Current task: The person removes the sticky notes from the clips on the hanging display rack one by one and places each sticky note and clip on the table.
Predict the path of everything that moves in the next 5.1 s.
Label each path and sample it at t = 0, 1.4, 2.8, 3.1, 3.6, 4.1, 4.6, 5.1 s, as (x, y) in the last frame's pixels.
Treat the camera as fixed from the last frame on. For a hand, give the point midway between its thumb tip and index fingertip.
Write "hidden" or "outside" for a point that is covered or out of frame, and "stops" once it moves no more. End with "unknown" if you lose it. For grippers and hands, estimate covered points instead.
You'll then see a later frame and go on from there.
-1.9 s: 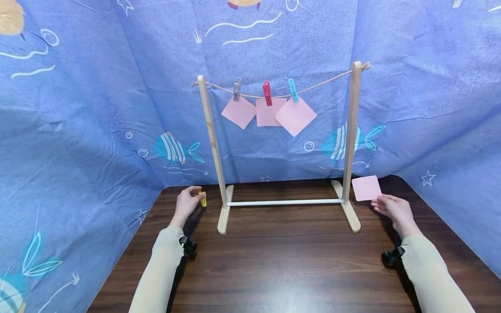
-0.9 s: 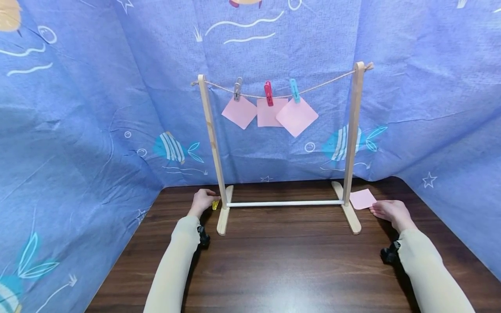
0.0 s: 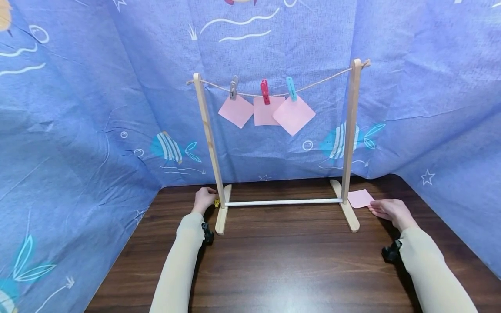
left hand: (215, 196) (202, 196) (221, 157) (227, 142) (247, 114) (280, 78) (299, 70) (297, 71)
right hand: (374, 207) (384, 213) (345, 163) (333, 157) (317, 142) (301, 133) (294, 131) (298, 130)

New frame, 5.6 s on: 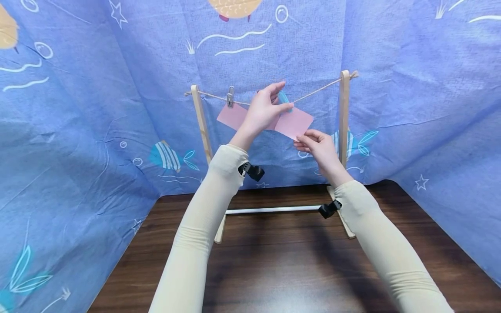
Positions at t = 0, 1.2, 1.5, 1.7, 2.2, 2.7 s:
light blue clothespin: (284, 99) (287, 101) (286, 97) (285, 93) (281, 92) (266, 90)
pink sticky note: (294, 123) (295, 126) (293, 127) (294, 130) (297, 135) (307, 137)
left hand: (290, 91) (289, 92) (287, 87) (285, 85) (281, 85) (268, 81)
right hand: (298, 135) (299, 138) (298, 140) (298, 142) (302, 146) (311, 149)

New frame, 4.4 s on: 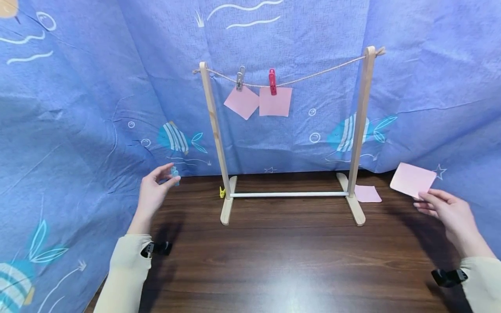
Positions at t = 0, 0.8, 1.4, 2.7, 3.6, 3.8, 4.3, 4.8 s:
light blue clothespin: (175, 175) (198, 202) (212, 208) (218, 207) stops
pink sticky note: (397, 178) (379, 214) (376, 214) (377, 216) stops
left hand: (174, 170) (198, 197) (213, 206) (217, 204) (207, 203) (206, 200) (205, 189) (204, 172)

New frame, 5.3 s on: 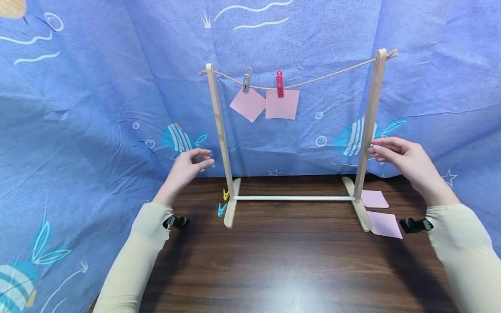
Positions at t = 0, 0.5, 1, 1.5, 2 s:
left hand: (213, 156) (225, 138) (244, 118) (258, 92) (263, 84)
right hand: (374, 146) (353, 130) (330, 125) (301, 121) (293, 120)

